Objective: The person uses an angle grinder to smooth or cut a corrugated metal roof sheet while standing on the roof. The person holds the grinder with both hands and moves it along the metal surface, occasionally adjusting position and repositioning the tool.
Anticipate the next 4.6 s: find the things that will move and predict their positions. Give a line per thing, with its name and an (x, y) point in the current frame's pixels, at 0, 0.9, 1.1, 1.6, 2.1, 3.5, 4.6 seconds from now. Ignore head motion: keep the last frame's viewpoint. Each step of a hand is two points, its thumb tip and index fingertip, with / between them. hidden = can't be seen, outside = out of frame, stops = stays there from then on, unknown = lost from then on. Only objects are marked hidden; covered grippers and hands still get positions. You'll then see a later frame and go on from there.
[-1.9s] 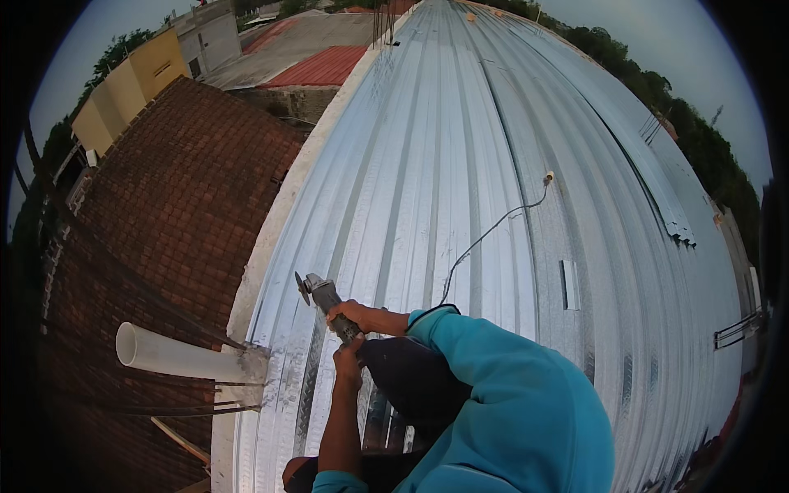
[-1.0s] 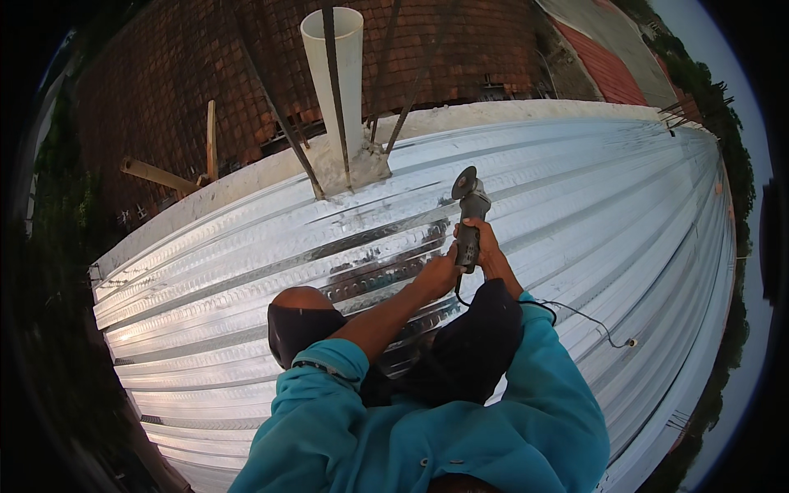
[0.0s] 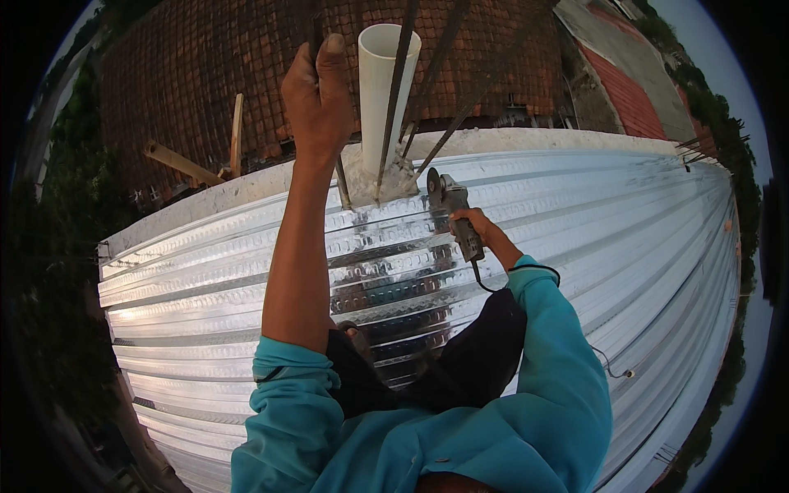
gray corded angle grinder: (459, 213) (454, 213) (454, 213) (455, 214) (456, 213) (455, 206) (472, 229)
left hand: (336, 42)/(341, 71) (345, 41)/(345, 57) (347, 41)/(345, 62) (349, 41)/(345, 62) (348, 37)/(347, 57) (351, 32)/(354, 55) (346, 25)/(351, 55)
right hand: (453, 215)/(451, 221) (447, 215)/(447, 222) (446, 217)/(447, 222) (447, 217)/(448, 223) (449, 218)/(450, 223) (450, 210)/(450, 215) (466, 238)/(465, 243)

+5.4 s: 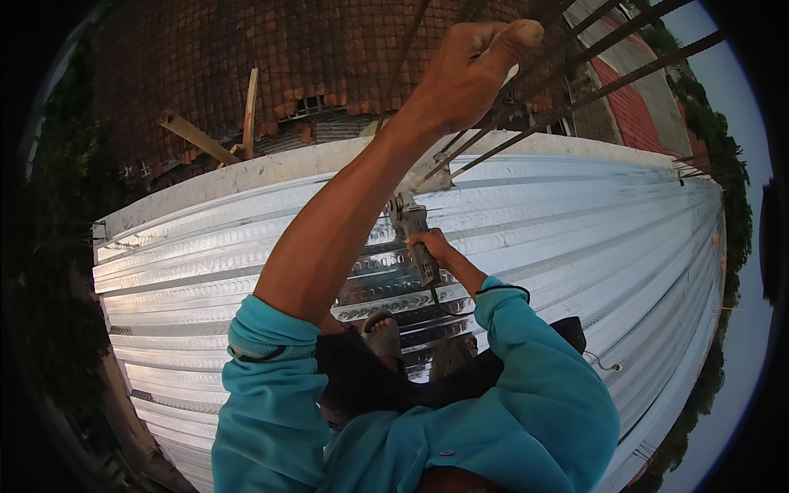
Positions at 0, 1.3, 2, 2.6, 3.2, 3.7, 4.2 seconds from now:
gray corded angle grinder: (417, 233) (413, 232) (413, 233) (413, 236) (450, 229) (545, 230) (520, 190)
left hand: (537, 36)/(530, 58) (545, 29)/(517, 84) (543, 33)/(520, 81) (541, 26)/(516, 82) (542, 35)/(534, 65) (546, 42)/(518, 81) (528, 22)/(497, 71)
right hand: (407, 241)/(409, 243) (402, 236)/(404, 238) (402, 236)/(404, 237) (401, 232)/(401, 235) (446, 241)/(447, 242) (539, 235)/(538, 235) (523, 203)/(522, 197)

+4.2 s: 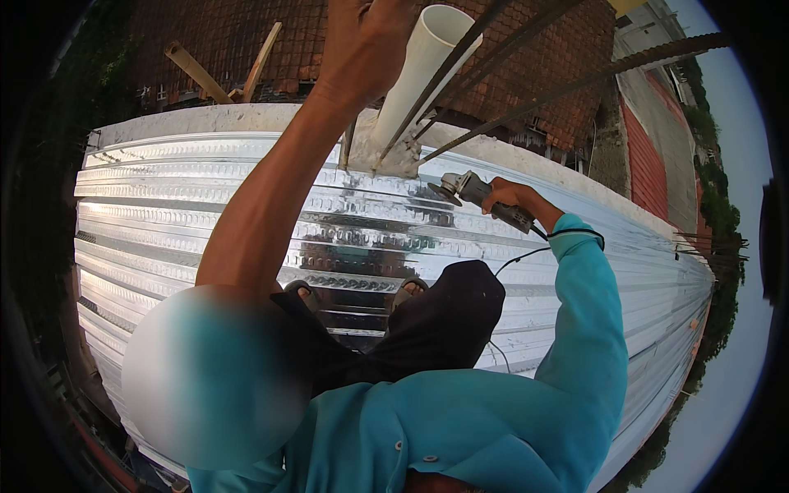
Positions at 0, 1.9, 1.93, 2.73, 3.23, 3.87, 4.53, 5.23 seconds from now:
gray corded angle grinder: (488, 200) (469, 179) (467, 179) (464, 175) (462, 174) (491, 198) (548, 267) (441, 430)
left hand: outside/(397, 10) outside/(403, 14) outside/(404, 14) outside/(409, 9) outside/(411, 10) outside/(427, 18) outside/(414, 21) (430, 3)/outside
right hand: (485, 214)/(489, 208) (467, 193)/(470, 179) (467, 192)/(470, 179) (465, 187)/(463, 176) (463, 188)/(455, 173) (494, 210)/(492, 204) (536, 265)/(535, 271) (436, 421)/(427, 417)

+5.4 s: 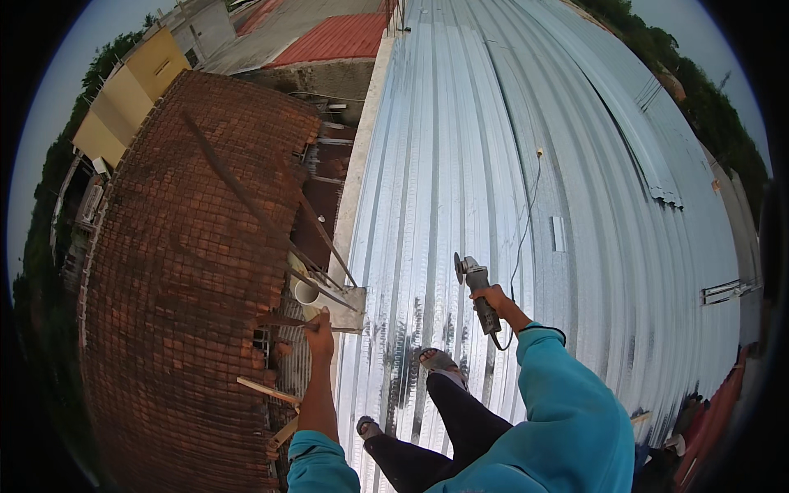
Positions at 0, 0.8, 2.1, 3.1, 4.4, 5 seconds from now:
gray corded angle grinder: (481, 293) (416, 336) (384, 306) (387, 304) (386, 313) (385, 319)
left hand: (322, 309)/(319, 330) (317, 302)/(321, 319) (316, 297)/(324, 313) stops
right hand: (470, 297)/(473, 299) (408, 338)/(411, 339) (378, 302)/(379, 304) (379, 301)/(381, 302) (379, 311)/(381, 311) (379, 316)/(381, 316)

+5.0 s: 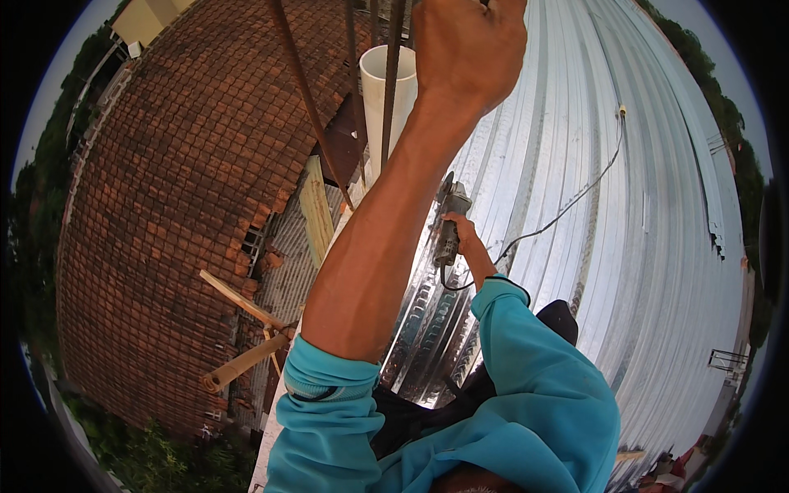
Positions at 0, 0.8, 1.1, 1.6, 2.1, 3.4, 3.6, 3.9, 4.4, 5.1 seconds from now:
gray corded angle grinder: (450, 223) (447, 234) (446, 237) (443, 240) (441, 245) (437, 258) (435, 260) (435, 262) (434, 264) (434, 269)
right hand: (444, 215)/(443, 218) (440, 227)/(439, 230) (438, 230)/(438, 234) (437, 233)/(436, 236) (435, 240)/(435, 242) (428, 256)/(428, 257) (428, 258)/(426, 259) (427, 260)/(425, 261) (425, 262)/(425, 263) (425, 266)/(423, 268)

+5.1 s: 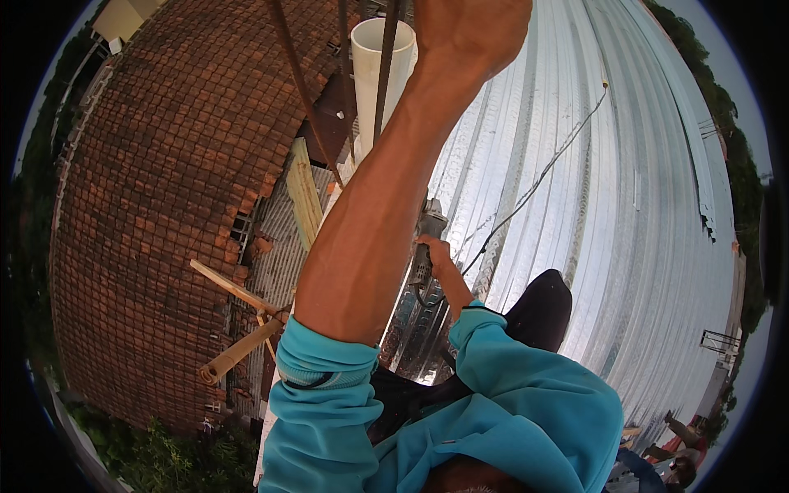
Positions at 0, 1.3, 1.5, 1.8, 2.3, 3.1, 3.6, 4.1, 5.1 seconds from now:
gray corded angle grinder: (427, 242) (425, 239) (429, 232) (429, 231) (433, 216) (439, 202) (440, 199) (444, 195) (475, 168)
right hand: (417, 239)/(416, 241) (417, 236)/(417, 239) (420, 228)/(420, 231) (419, 227)/(420, 231) (424, 209)/(425, 213) (432, 194)/(433, 197) (434, 186)/(434, 189) (436, 182)/(435, 185) (466, 160)/(461, 164)

